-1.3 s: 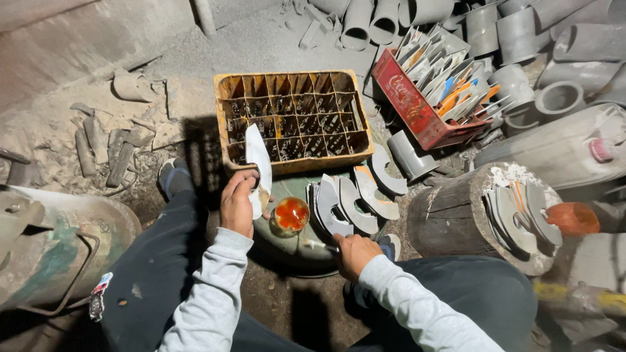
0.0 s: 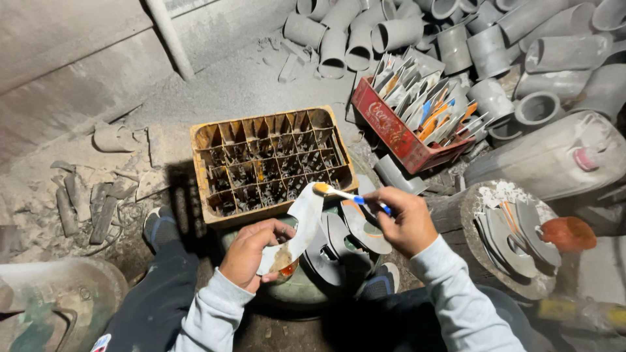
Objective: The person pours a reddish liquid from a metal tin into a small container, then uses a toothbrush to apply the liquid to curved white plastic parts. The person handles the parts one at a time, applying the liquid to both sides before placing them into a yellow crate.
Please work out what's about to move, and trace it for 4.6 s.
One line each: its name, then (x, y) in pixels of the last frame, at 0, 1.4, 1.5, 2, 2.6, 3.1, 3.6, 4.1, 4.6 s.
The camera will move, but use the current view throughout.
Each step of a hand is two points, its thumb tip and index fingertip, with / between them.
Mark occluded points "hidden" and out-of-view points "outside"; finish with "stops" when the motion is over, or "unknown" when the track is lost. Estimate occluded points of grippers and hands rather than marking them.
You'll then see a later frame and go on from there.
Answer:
blue and white toothbrush: (354, 198) (300, 258) (301, 255) (306, 259) (315, 279) (327, 253) (322, 222) (340, 206) (321, 237)
white curved plastic part with brown stain: (301, 227) (263, 219) (262, 218) (263, 221) (260, 218) (266, 221) (283, 238) (290, 239) (285, 232)
left hand: (273, 240)/(291, 238) (234, 232)/(247, 232) (234, 232)/(248, 231) (235, 230)/(249, 231) (234, 229)/(248, 230) (236, 231)/(250, 234) (254, 238)/(263, 245) (258, 241)/(266, 247) (255, 239)/(261, 244)
right hand: (371, 219)/(358, 210) (316, 266)/(311, 254) (320, 262)/(310, 251) (320, 269)/(315, 256) (336, 286)/(325, 273) (348, 262)/(342, 256) (347, 232)/(334, 218) (359, 219)/(353, 208) (351, 240)/(338, 228)

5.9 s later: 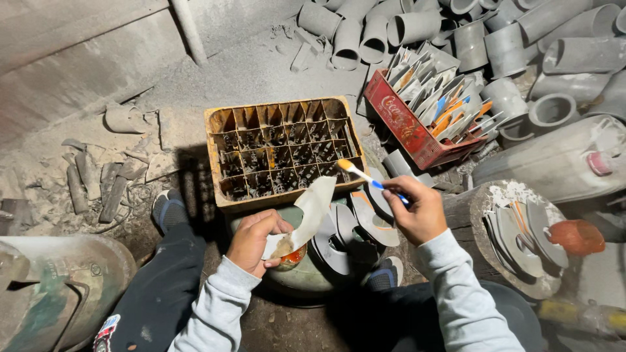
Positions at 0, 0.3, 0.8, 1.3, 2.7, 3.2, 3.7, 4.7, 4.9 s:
blue and white toothbrush: (373, 182) (356, 196) (376, 182) (328, 208) (306, 240) (321, 242) (331, 267) (324, 224) (355, 205)
white curved plastic part with brown stain: (309, 220) (310, 222) (304, 202) (284, 192) (266, 242) (268, 236) (268, 232) (297, 238) (292, 235)
left hand: (275, 225)/(281, 231) (278, 225)/(281, 234) (281, 219)/(288, 220) (293, 220)/(295, 194) (260, 244)/(277, 234) (263, 241)/(276, 231) (261, 235)/(275, 228) (282, 242)/(305, 233) (278, 241)/(301, 231)
right hand: (381, 200)/(376, 192) (372, 209)/(367, 200) (374, 202)/(368, 201) (318, 233)/(312, 241) (326, 247)/(320, 237) (334, 253)/(335, 245) (345, 270)/(341, 260) (348, 231)/(345, 220) (365, 220)/(363, 210)

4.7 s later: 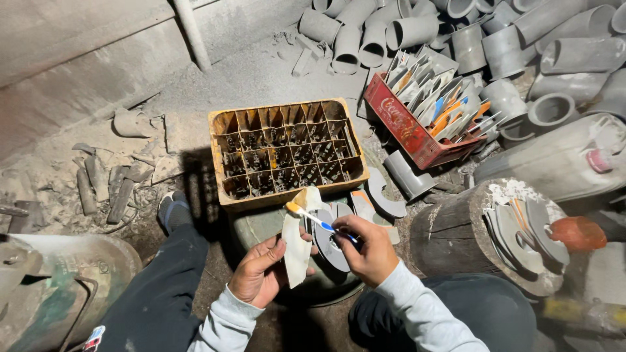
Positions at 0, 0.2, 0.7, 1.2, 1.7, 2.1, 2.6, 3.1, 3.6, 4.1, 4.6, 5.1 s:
blue and white toothbrush: (322, 223) (352, 204) (337, 216) (336, 217) (349, 204) (396, 179) (408, 178) (410, 172) (379, 188) (358, 193) stops
white curved plastic part with brown stain: (294, 237) (290, 234) (293, 232) (296, 232) (308, 235) (311, 168) (312, 113) (313, 82) (319, 101) stops
gray curved plastic part: (325, 242) (325, 242) (325, 242) (325, 242) (325, 242) (325, 242) (325, 242) (325, 242) (325, 242) (325, 242) (321, 230) (303, 229)
left hand: (280, 241)/(303, 232) (276, 240)/(299, 231) (277, 236)/(300, 229) (281, 238)/(303, 229) (293, 243)/(316, 231) (298, 201)/(306, 179) (326, 91)/(325, 87) (327, 110)/(327, 102) (308, 138)/(310, 128) (317, 253)/(310, 244) (319, 246)/(303, 230) (292, 224)/(296, 227)
right hand: (346, 230)/(342, 219) (362, 219)/(360, 209) (355, 229)/(352, 218) (356, 225)/(353, 215) (372, 213)/(369, 205) (413, 192)/(411, 184) (430, 192)/(429, 184) (433, 185)/(430, 177) (399, 199)/(398, 194) (372, 204)/(375, 198) (378, 203)/(379, 197) (371, 209)/(372, 202)

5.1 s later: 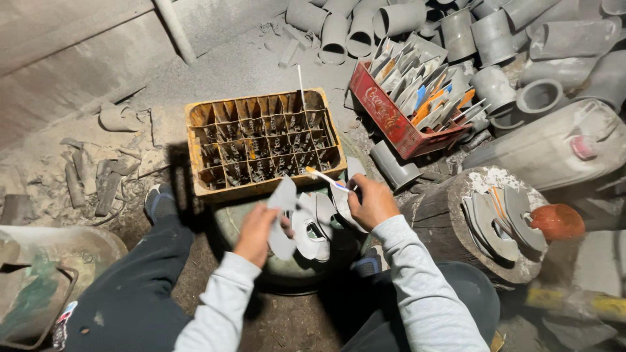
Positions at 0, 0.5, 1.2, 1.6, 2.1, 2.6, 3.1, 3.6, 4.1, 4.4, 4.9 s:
blue and white toothbrush: (335, 183) (286, 232) (297, 229) (302, 261) (307, 201) (297, 204) (311, 205) (310, 195) (291, 214) (296, 212) (305, 195)
gray curved plastic part: (279, 215) (214, 198) (213, 192) (217, 191) (246, 202) (253, 200) (241, 195) (240, 195) (244, 195) (243, 197) (249, 200)
left hand: (272, 212)/(277, 215) (202, 204)/(223, 188) (196, 192)/(223, 186) (199, 191)/(222, 185) (228, 200)/(248, 198) (236, 199)/(255, 197) (224, 196)/(245, 193) (222, 197)/(241, 196) (225, 198)/(242, 197) (227, 198)/(245, 199) (226, 198)/(249, 200)
right hand: (349, 195)/(350, 189) (302, 239)/(298, 229) (310, 242)/(310, 229) (313, 263)/(311, 254) (323, 213)/(322, 205) (323, 212)/(320, 202) (331, 217)/(327, 209) (324, 218)/(318, 209) (317, 223)/(312, 214) stops

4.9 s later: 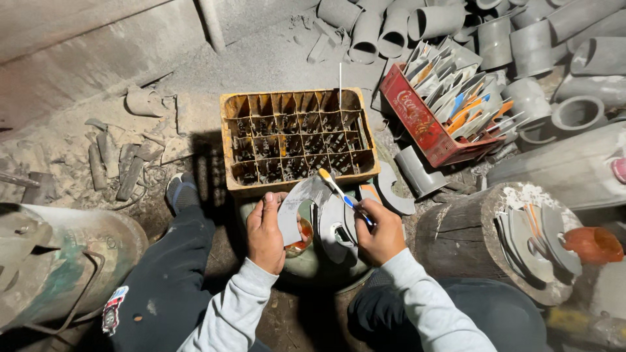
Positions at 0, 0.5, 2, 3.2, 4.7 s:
blue and white toothbrush: (345, 198) (327, 210) (349, 213) (380, 188) (324, 231)
gray curved plastic part: (295, 199) (291, 196) (285, 191) (313, 205) (293, 208)
left hand: (268, 195)/(289, 198) (265, 195)/(284, 197) (258, 192)/(278, 195) (303, 244)/(287, 180) (266, 239)/(273, 210)
right hand: (351, 226)/(348, 215) (352, 227)/(349, 215) (369, 224)/(367, 217) (369, 215)/(369, 222) (339, 245)/(338, 234)

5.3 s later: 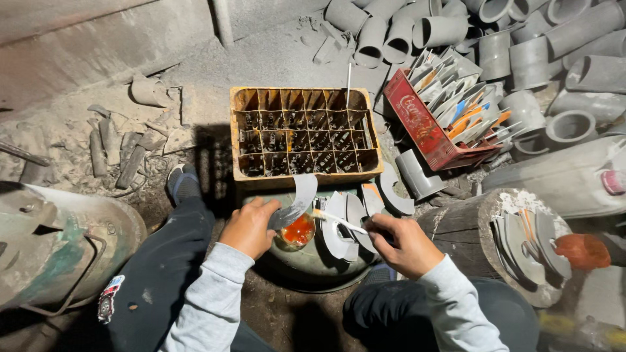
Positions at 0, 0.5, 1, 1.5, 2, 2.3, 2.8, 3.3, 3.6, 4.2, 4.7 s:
blue and white toothbrush: (352, 227) (353, 208) (370, 193) (364, 202) (346, 224) (353, 211) (365, 199) (372, 195) (354, 217) (315, 231) (332, 245)
gray curved plastic part: (300, 203) (308, 208) (320, 216) (327, 222) (320, 213) (320, 215) (318, 211) (319, 211) (306, 197) (290, 195) (284, 187)
left hand: (274, 234)/(280, 206) (279, 235)/(288, 210) (284, 238)/(302, 213) (285, 240)/(306, 216) (286, 237)/(301, 211) (285, 238)/(302, 212) (286, 236)/(299, 209) (290, 238)/(300, 209) (290, 231)/(291, 200) (283, 230)/(275, 201) (285, 222)/(274, 193)
right hand: (371, 240)/(367, 235) (369, 228)/(366, 217) (388, 213)/(383, 204) (384, 219)/(380, 209) (375, 233)/(371, 220) (377, 224)/(374, 211) (384, 218)/(381, 206) (389, 215)/(386, 206) (374, 235)/(370, 225) (333, 238)/(325, 228) (349, 256)/(343, 241)

